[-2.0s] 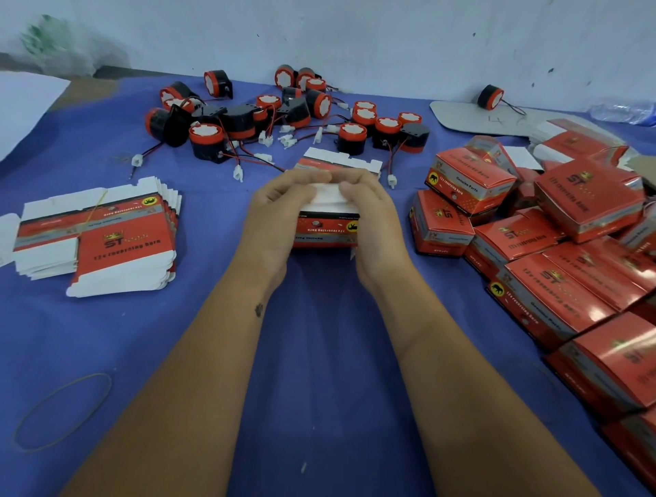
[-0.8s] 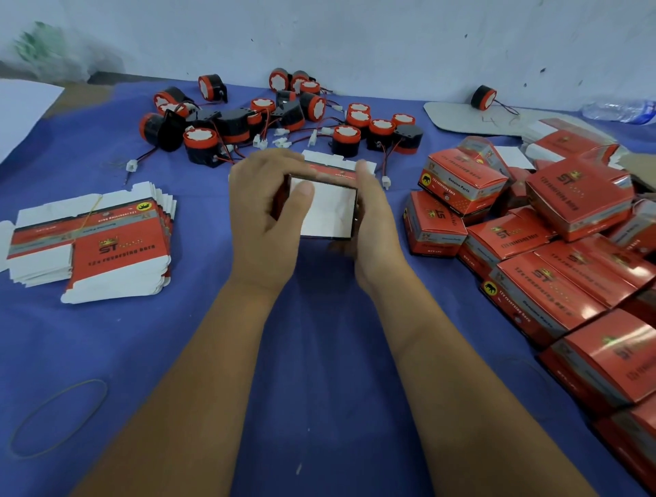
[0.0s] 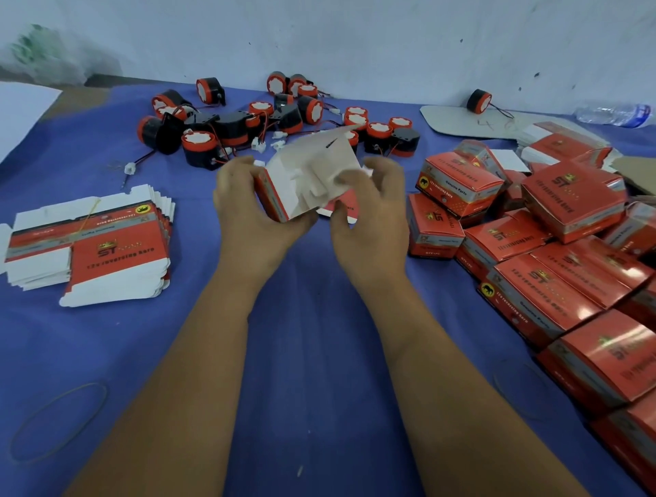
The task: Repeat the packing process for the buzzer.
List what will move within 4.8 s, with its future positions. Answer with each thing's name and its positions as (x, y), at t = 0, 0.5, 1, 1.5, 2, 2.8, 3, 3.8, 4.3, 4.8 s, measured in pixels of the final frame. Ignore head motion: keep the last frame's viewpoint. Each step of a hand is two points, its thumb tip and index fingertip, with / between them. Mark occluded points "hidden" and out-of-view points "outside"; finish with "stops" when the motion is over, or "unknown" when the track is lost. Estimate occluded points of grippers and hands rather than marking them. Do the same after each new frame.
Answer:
red cardboard buzzer box: (305, 182) (309, 199) (283, 182) (279, 165) (255, 158) (305, 199) (312, 203) (287, 202) (307, 210) (315, 233)
black and red wired buzzer: (377, 137) (377, 137) (377, 137) (338, 155) (308, 220) (334, 174) (307, 203) (276, 200) (293, 209) (298, 208)
left hand: (318, 210)/(273, 180) (291, 232)/(287, 208) (302, 214)/(263, 186) (311, 193)/(253, 168) (297, 184)/(249, 177) (317, 242)/(290, 187) (321, 248)/(300, 188) (275, 192)/(270, 187) (294, 200)/(297, 176) (321, 204)/(325, 187)
right hand: (348, 206)/(342, 180) (306, 235)/(297, 235) (363, 166)/(377, 168) (353, 164)/(353, 157) (292, 227)/(311, 201) (333, 179)/(353, 151) (309, 197)/(315, 178) (362, 178)/(358, 193) (330, 168)/(308, 172) (304, 176)/(298, 161)

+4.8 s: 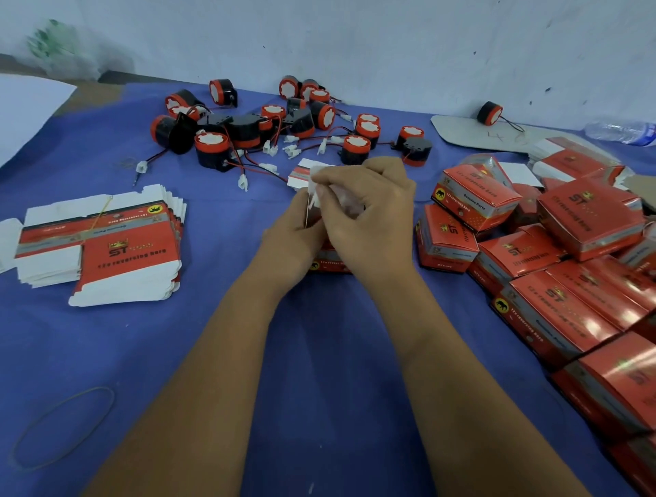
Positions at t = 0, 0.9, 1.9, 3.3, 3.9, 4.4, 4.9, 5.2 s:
red cardboard buzzer box: (328, 241) (332, 215) (329, 215) (333, 214) (333, 219) (320, 233) stops
left hand: (335, 211)/(340, 195) (350, 211)/(310, 179) (322, 211)/(312, 182) (326, 212)/(329, 187) (296, 186)/(334, 182) (306, 215)/(318, 203) (315, 220)/(327, 197) (312, 207)/(322, 198)
right hand: (321, 184)/(317, 168) (363, 182)/(369, 154) (365, 178)/(368, 149) (339, 215)/(345, 230) (349, 215)/(363, 186) (336, 223)/(329, 206) (328, 228)/(330, 202) (333, 221)/(332, 200)

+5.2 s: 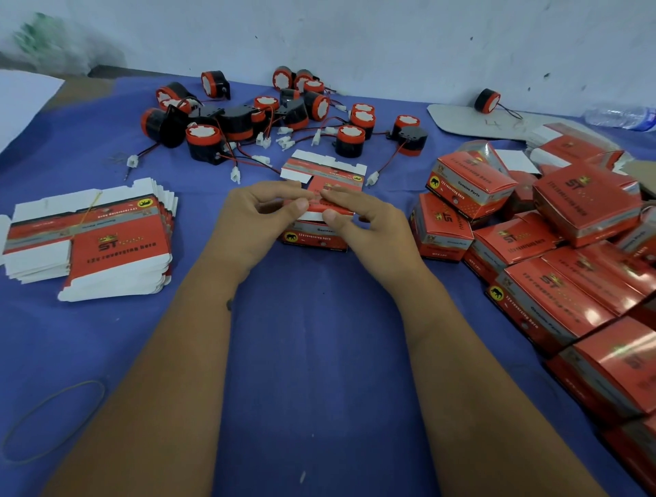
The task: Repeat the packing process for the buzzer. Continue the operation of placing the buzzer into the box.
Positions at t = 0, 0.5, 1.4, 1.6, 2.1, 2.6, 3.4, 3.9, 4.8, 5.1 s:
red cardboard buzzer box: (318, 222) (327, 211) hidden hidden (419, 216) stops
red cardboard buzzer box: (324, 173) (324, 173) (324, 173) (324, 173) (324, 173) (324, 173) (324, 176) (307, 229) (293, 182) (301, 184)
banded stack of flat box blanks: (99, 240) (99, 240) (99, 240) (107, 240) (248, 214) (162, 222) (130, 228) stops
left hand: (304, 198)/(313, 188) (311, 215)/(316, 198) (256, 203)/(254, 199) (252, 226)/(234, 221) (285, 187)/(303, 183) (221, 231)/(211, 187) (278, 206)/(279, 184) (285, 215)/(266, 181) (246, 156)/(225, 128) (271, 166)/(245, 150)
right hand: (326, 212)/(325, 191) (342, 211)/(340, 206) (402, 208)/(407, 198) (387, 211)/(389, 197) (341, 206)/(333, 184) (330, 214)/(333, 197) (312, 217)/(324, 202) (318, 230)/(331, 199) (344, 196)/(326, 188) (327, 203)/(322, 192)

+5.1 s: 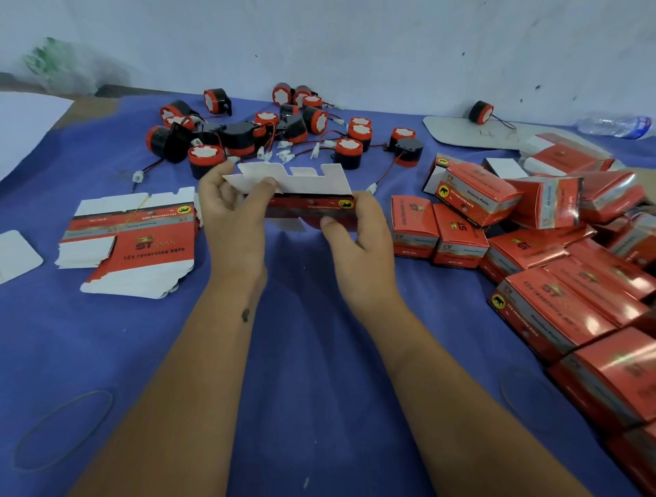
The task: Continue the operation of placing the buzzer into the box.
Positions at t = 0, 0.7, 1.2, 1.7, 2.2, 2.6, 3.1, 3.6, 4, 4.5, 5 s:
red cardboard buzzer box: (300, 197) (315, 181) (321, 208) (340, 195) (338, 215) (340, 216) (346, 219) (335, 230) (336, 226) (328, 220) (277, 191)
left hand: (272, 180)/(247, 165) (309, 182)/(280, 145) (289, 184)/(272, 183) (292, 161)/(314, 139) (346, 191)/(336, 157) (312, 177)/(323, 155) (331, 202)/(344, 168) (310, 199)/(336, 201) (314, 194)/(325, 173) (301, 178)/(308, 178) (300, 204)/(258, 185)
right hand: (326, 215)/(321, 204) (327, 209)/(332, 186) (365, 192)/(352, 201) (351, 196)/(351, 170) (350, 194)/(340, 192) (352, 214)/(344, 192) (360, 193)/(344, 184) (356, 208)/(342, 197) (350, 206)/(343, 191) (347, 207)/(342, 194) (343, 199)/(346, 176)

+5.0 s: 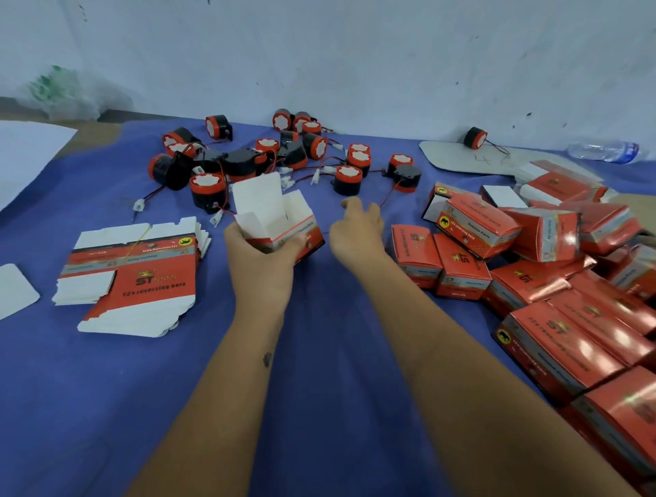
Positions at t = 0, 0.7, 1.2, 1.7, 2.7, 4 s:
red cardboard buzzer box: (279, 222) (259, 213) (259, 199) (260, 214) (325, 236) (304, 241)
black and red wired buzzer: (407, 177) (326, 210) (311, 279) (307, 274) (331, 241) (292, 247)
left hand: (302, 235)/(260, 216) (284, 224)/(236, 214) (286, 217)/(228, 201) (278, 220)/(241, 220) (337, 273)/(315, 233) (277, 239)/(265, 209)
right hand: (343, 227)/(346, 204) (329, 233)/(337, 241) (394, 226)/(399, 228) (289, 300)/(300, 255) (315, 254)/(333, 215) (347, 262)/(341, 268)

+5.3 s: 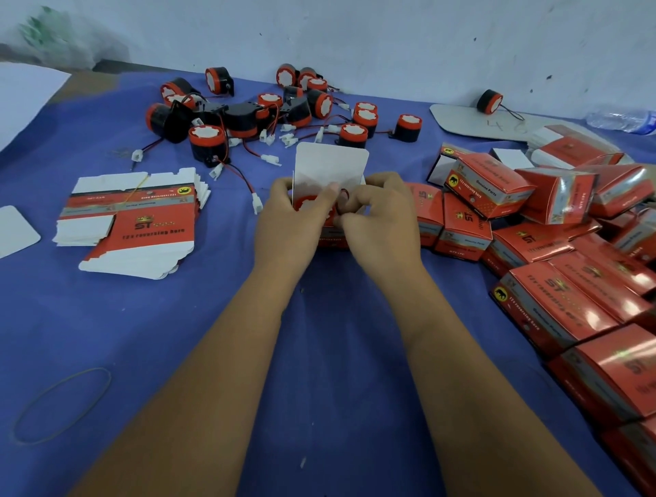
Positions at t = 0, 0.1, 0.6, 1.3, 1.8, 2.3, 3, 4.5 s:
red cardboard buzzer box: (328, 202) (328, 201) (328, 208) (324, 209) (327, 221) (323, 218) (317, 220) (324, 212)
left hand: (331, 183)/(313, 182) (337, 186)/(313, 184) (323, 191)/(310, 186) (269, 174)/(311, 171) (308, 203)/(313, 194) (314, 226)/(316, 196) (295, 208)/(316, 184) (311, 219)/(324, 193)
right hand: (346, 217)/(343, 220) (345, 219)/(342, 226) (374, 195)/(377, 171) (342, 205)/(338, 191) (346, 205)/(361, 165) (349, 222)/(333, 203) (337, 205)/(333, 192) (347, 227)/(346, 210)

